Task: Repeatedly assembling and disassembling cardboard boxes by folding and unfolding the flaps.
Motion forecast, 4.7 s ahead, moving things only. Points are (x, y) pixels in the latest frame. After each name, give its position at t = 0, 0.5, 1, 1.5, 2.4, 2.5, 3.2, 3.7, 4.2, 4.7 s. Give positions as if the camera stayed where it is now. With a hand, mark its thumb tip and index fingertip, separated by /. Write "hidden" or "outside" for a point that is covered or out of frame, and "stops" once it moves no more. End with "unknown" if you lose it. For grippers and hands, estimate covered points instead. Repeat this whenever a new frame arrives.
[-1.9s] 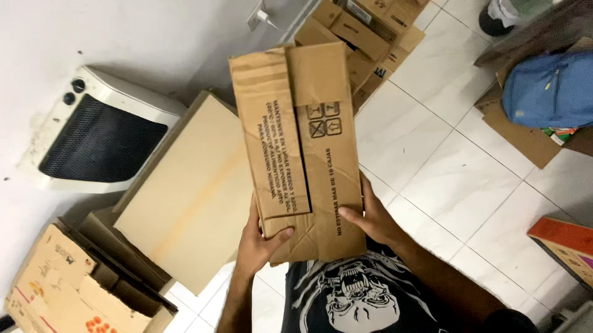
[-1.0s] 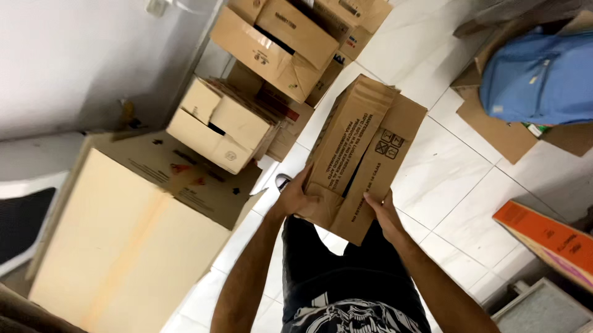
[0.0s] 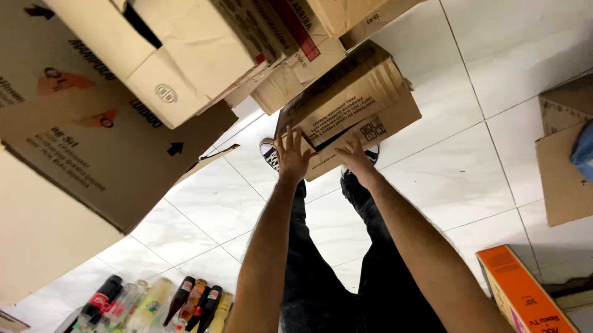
brown cardboard box with black warning text: (350, 111) (326, 129) stops
left hand: (309, 150)/(300, 128) (321, 164)/(306, 145) (208, 265)/(199, 223) outside outside outside outside outside outside outside
right hand: (332, 147)/(353, 131) (321, 172)/(327, 140) (220, 254)/(204, 217) outside outside outside outside outside unknown

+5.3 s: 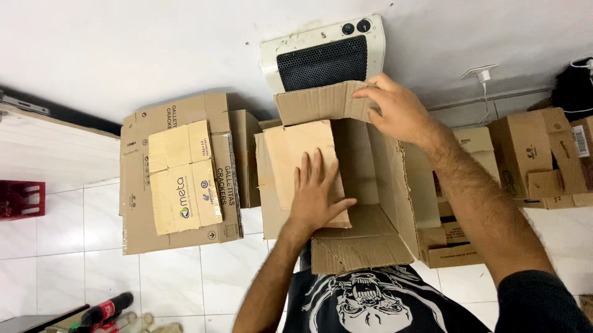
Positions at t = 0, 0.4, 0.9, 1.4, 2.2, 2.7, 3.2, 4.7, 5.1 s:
Trio Pepas cardboard box: (341, 180) (344, 183) (325, 176) (317, 168) (323, 158) (319, 158) (320, 156) (341, 173) (336, 175)
left hand: (359, 200)/(336, 161) (351, 277)/(350, 226) (333, 200)/(330, 185) (328, 185)/(311, 153) (310, 146)/(293, 135) (273, 144)/(265, 137) (320, 178)/(280, 145) (317, 194)/(285, 167) (287, 185)/(279, 165)
right hand: (370, 112)/(358, 96) (364, 106)/(353, 93) (363, 86)/(346, 89) (339, 121)/(349, 116) (359, 127)/(353, 125) (364, 134)/(359, 133) (361, 128)/(379, 109) (353, 195)/(362, 147) (348, 216)/(342, 209)

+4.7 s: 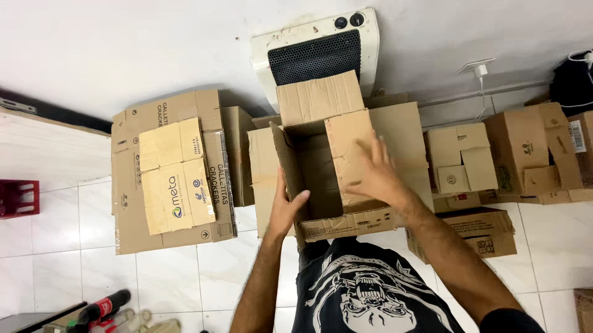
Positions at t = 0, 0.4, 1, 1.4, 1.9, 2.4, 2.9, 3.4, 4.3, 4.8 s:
Trio Pepas cardboard box: (332, 171) (327, 173) (356, 168) (354, 163) (337, 165) (337, 159) (337, 160) (336, 167) (361, 201) (493, 275)
left hand: (310, 191)/(278, 164) (280, 183)/(271, 162) (358, 208)/(353, 172) (372, 247)/(359, 219) (346, 193)/(320, 164) (335, 161)/(310, 130) (306, 152)/(290, 143) (338, 161)/(311, 144) (323, 240)/(310, 212) (412, 287)/(402, 240)
right hand: (346, 192)/(355, 143) (341, 214)/(335, 206) (406, 187)/(402, 170) (415, 188)/(406, 165) (389, 201)/(384, 167) (354, 105)/(384, 75) (357, 110)/(359, 107) (376, 137)/(361, 113) (378, 249)/(395, 221) (461, 322)/(486, 301)

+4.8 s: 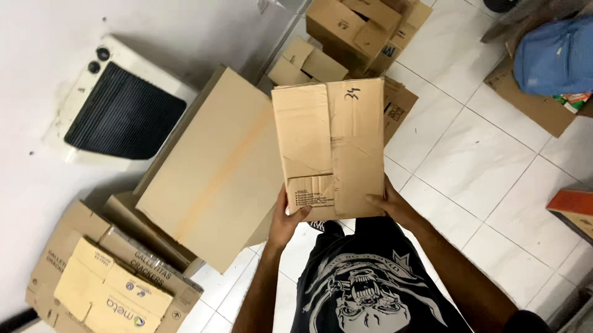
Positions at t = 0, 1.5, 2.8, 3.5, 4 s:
Trio Pepas cardboard box: (331, 150) (374, 110) (370, 105) stops
left hand: (313, 207)/(287, 179) (346, 132)/(332, 120) (210, 271)/(200, 269) (168, 301)/(159, 303) (164, 306)/(151, 309)
right hand: (361, 197)/(372, 164) (377, 153)/(385, 154) (221, 274)/(211, 262) (137, 275)/(144, 259) (144, 277)/(151, 265)

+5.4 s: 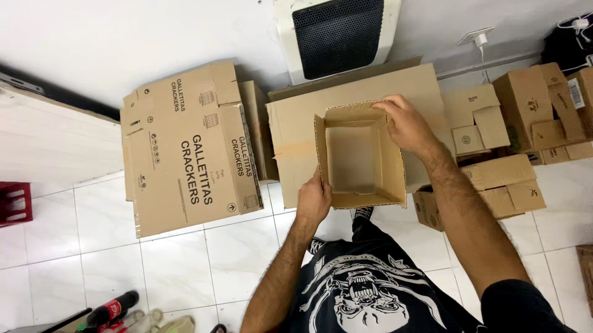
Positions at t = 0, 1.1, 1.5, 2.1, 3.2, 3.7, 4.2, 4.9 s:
small yellowish Meta cardboard box: (359, 155) (385, 125) (382, 135) (379, 141) (378, 141) (380, 121) (384, 139) (370, 138)
left hand: (327, 185)/(321, 166) (377, 162)/(362, 143) (373, 147)/(342, 121) (337, 150)/(331, 136) (372, 153)/(330, 139) (348, 153)/(340, 143) (395, 187)/(372, 163) (373, 153)/(342, 131)
right hand: (392, 123)/(375, 104) (393, 86)/(383, 85) (378, 112)/(382, 103) (393, 121)/(392, 115) (385, 123)/(388, 117) (417, 124)/(406, 120) (400, 149)/(401, 128) (396, 116)/(386, 102)

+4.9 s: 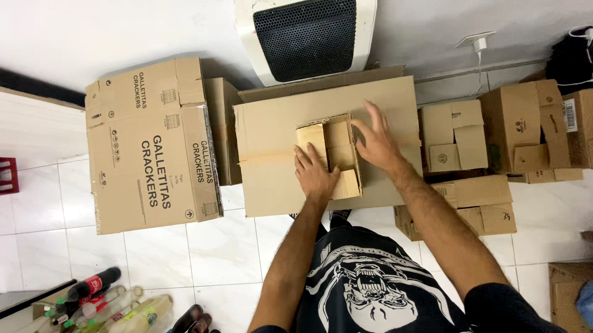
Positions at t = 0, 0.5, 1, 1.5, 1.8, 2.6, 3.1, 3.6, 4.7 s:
small yellowish Meta cardboard box: (329, 159) (328, 165) (327, 167) (329, 168) (343, 173) (478, 160) (475, 127) (458, 135) (461, 136)
left hand: (338, 169)/(308, 143) (325, 165)/(306, 146) (301, 161)/(292, 154) (322, 184)/(303, 174) (334, 198)/(313, 179) (477, 185)/(436, 167) (475, 153)/(442, 148) (459, 155)/(430, 151) (341, 159)/(325, 151)
right hand: (360, 137)/(350, 121) (335, 143)/(320, 113) (347, 148)/(340, 137) (343, 191)/(359, 177) (356, 200)/(375, 182) (504, 198)/(501, 192) (513, 147)/(508, 147) (475, 159)/(484, 151) (353, 165)/(347, 146)

